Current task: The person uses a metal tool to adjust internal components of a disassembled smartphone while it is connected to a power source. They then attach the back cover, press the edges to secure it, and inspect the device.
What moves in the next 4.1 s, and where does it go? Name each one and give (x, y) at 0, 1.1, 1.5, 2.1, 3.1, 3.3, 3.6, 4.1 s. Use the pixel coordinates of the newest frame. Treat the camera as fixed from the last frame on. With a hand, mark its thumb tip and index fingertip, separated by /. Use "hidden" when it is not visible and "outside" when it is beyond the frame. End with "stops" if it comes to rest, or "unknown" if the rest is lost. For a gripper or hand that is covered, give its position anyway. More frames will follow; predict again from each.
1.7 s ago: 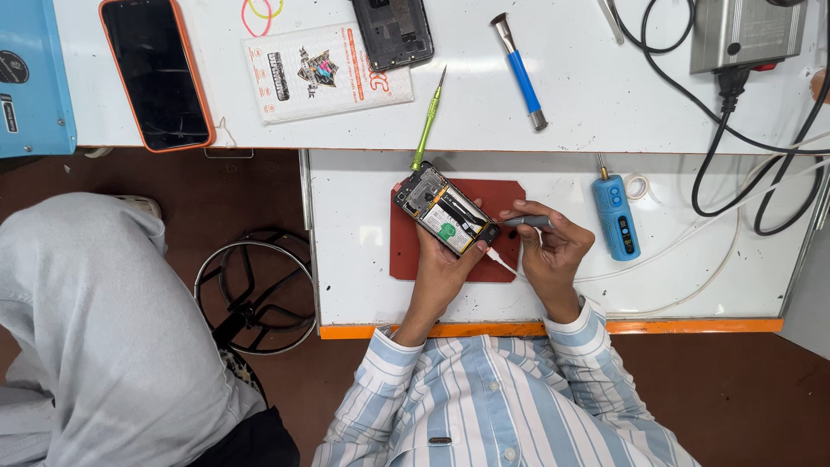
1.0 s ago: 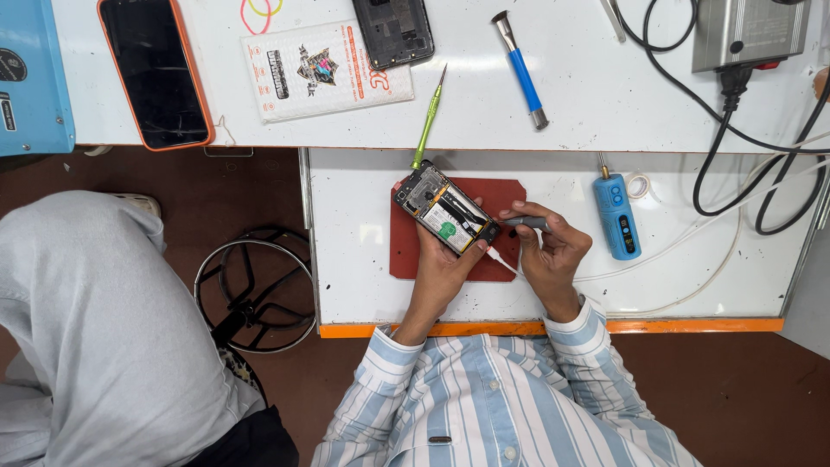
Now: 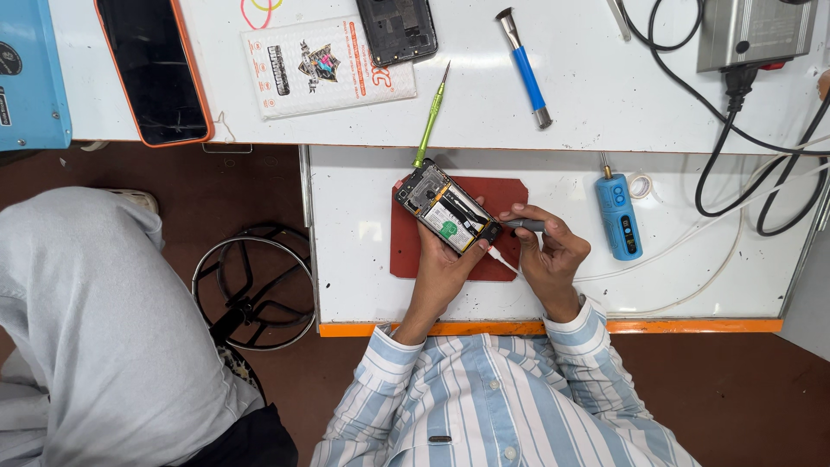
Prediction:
right hand: (518, 232)/(545, 215) (521, 232)/(559, 226) (516, 232)/(564, 234) (518, 237)/(552, 238) (508, 230)/(542, 222) (507, 231)/(535, 225) stops

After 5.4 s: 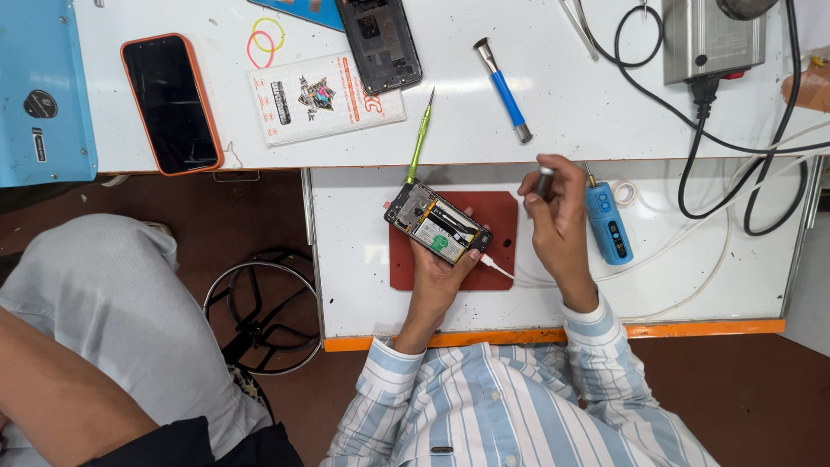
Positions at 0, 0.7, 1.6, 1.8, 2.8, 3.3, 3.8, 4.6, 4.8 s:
gray precision screwdriver: (543, 183) (519, 31) (531, 215) (518, 276) (505, 298) (505, 299) (507, 298) (513, 293) (507, 298)
left hand: (476, 253)/(430, 206) (477, 252)/(430, 205) (456, 257)/(421, 203) (454, 258)/(427, 205) (459, 269)/(443, 216) (457, 269)/(438, 214) (460, 268)/(440, 217) stops
right hand: (528, 193)/(540, 156) (497, 32)/(500, 20) (501, 210)/(503, 200) (484, 265)/(486, 253) (476, 275)/(477, 264) stops

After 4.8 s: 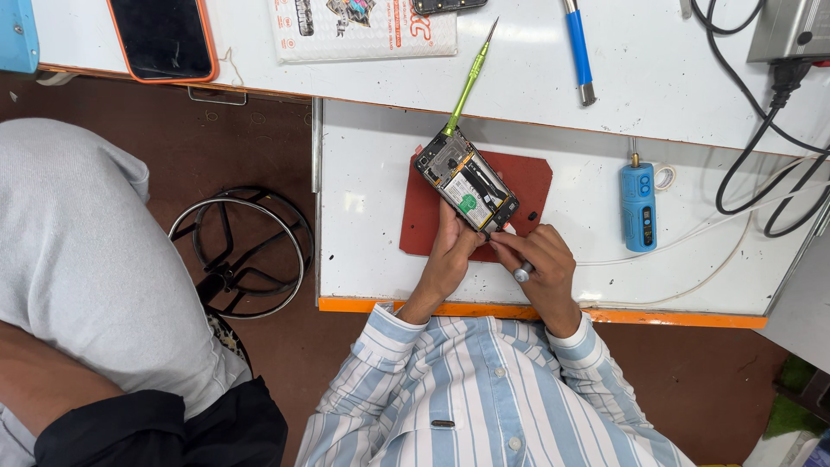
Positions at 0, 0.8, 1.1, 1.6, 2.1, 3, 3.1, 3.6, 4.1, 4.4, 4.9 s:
gray precision screwdriver: (523, 271) (521, 272) (521, 274) (517, 278) (572, 230) (532, 243) (532, 243) (516, 263) (501, 276) (501, 262) (534, 266)
left hand: (476, 233)/(462, 179) (476, 235)/(460, 177) (477, 233)/(461, 176) (477, 233)/(461, 176) (478, 232)/(458, 170) (477, 229)/(452, 172) (477, 230)/(450, 173) (483, 223)/(459, 173) stops
right hand: (492, 246)/(496, 232) (489, 245)/(497, 231) (489, 247)/(497, 235) (490, 251)/(495, 240) (563, 239)/(568, 212) (518, 247)/(563, 238) (517, 246)/(561, 238) (503, 256)/(541, 267) (495, 281)/(500, 269) (488, 254)/(508, 260) (519, 268)/(542, 259)

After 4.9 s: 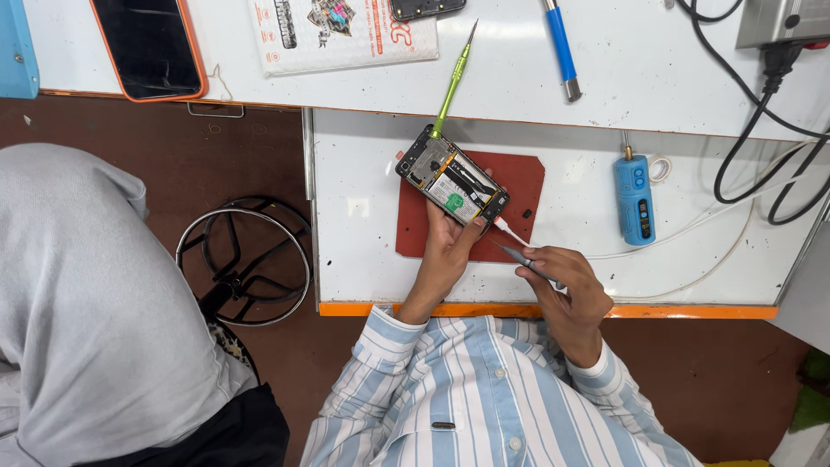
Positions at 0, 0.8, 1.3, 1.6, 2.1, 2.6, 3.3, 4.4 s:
gray precision screwdriver: (530, 266) (515, 262) (511, 259) (509, 257) (506, 255) stops
green screwdriver: (455, 79) (455, 79) (455, 79) (460, 80) (492, 95) (513, 111) (523, 176) (523, 176)
right hand: (517, 268)/(538, 258) (503, 270)/(519, 258) (501, 266)/(511, 248) (496, 264)/(508, 249) (499, 269)/(504, 257) (497, 264)/(502, 247) (494, 265)/(504, 247) (493, 267)/(499, 235)

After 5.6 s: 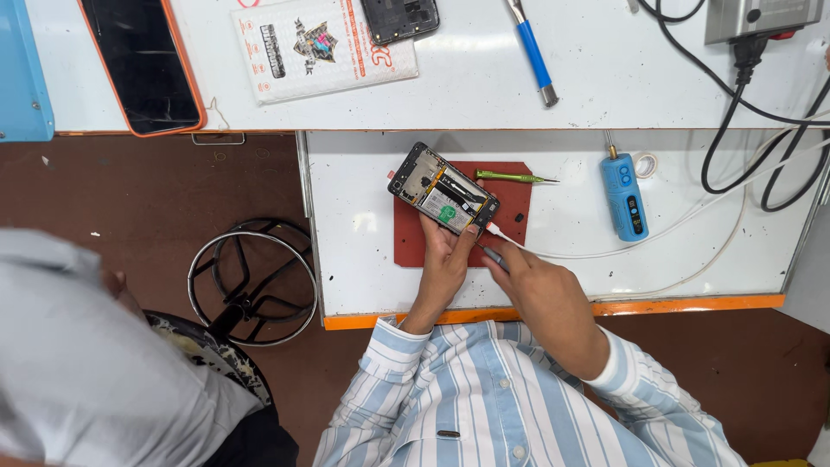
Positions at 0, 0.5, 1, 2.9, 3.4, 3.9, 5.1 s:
opened smartphone with exposed battery: (444, 192) (442, 193) (443, 192) (479, 206) (486, 203) (490, 208) (498, 217)
gray precision screwdriver: (497, 258) (491, 258) (494, 256) outside outside outside (544, 190)
white charging cable: (501, 235) (499, 236) (493, 227) (496, 275) (486, 273) (484, 277) (475, 287)
left hand: (473, 227)/(441, 185) (472, 227)/(438, 184) (474, 228)/(441, 184) (484, 204)/(491, 193) (492, 201)/(488, 187) (497, 205)/(490, 192) (506, 219)/(496, 190)
right hand: (486, 263)/(505, 253) (482, 266)/(500, 253) (485, 264)/(500, 250) outside unknown

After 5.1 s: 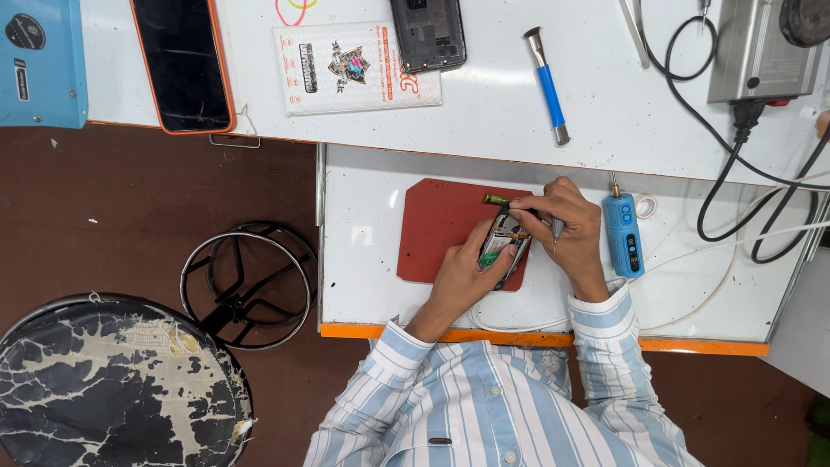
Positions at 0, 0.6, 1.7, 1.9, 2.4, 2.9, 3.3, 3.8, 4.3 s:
gray precision screwdriver: (550, 226) (559, 223) (586, 212) (589, 186) (564, 194) (558, 195) (548, 205) (542, 208) (542, 211)
left hand: (511, 249)/(503, 221) (510, 253)/(502, 222) (518, 249)/(501, 195) (518, 251)/(507, 197) (516, 250)/(503, 198) (516, 251)/(503, 198) (515, 251)/(502, 199) (517, 252)/(504, 199) (517, 256)/(509, 201)
right hand: (512, 214)/(517, 201) (512, 217)/(518, 204) (566, 214)/(581, 196) (578, 196)/(612, 169) (545, 203)/(592, 180) (540, 204)/(584, 182) (533, 213)/(569, 194) (535, 215)/(562, 201) (538, 218)/(562, 206)

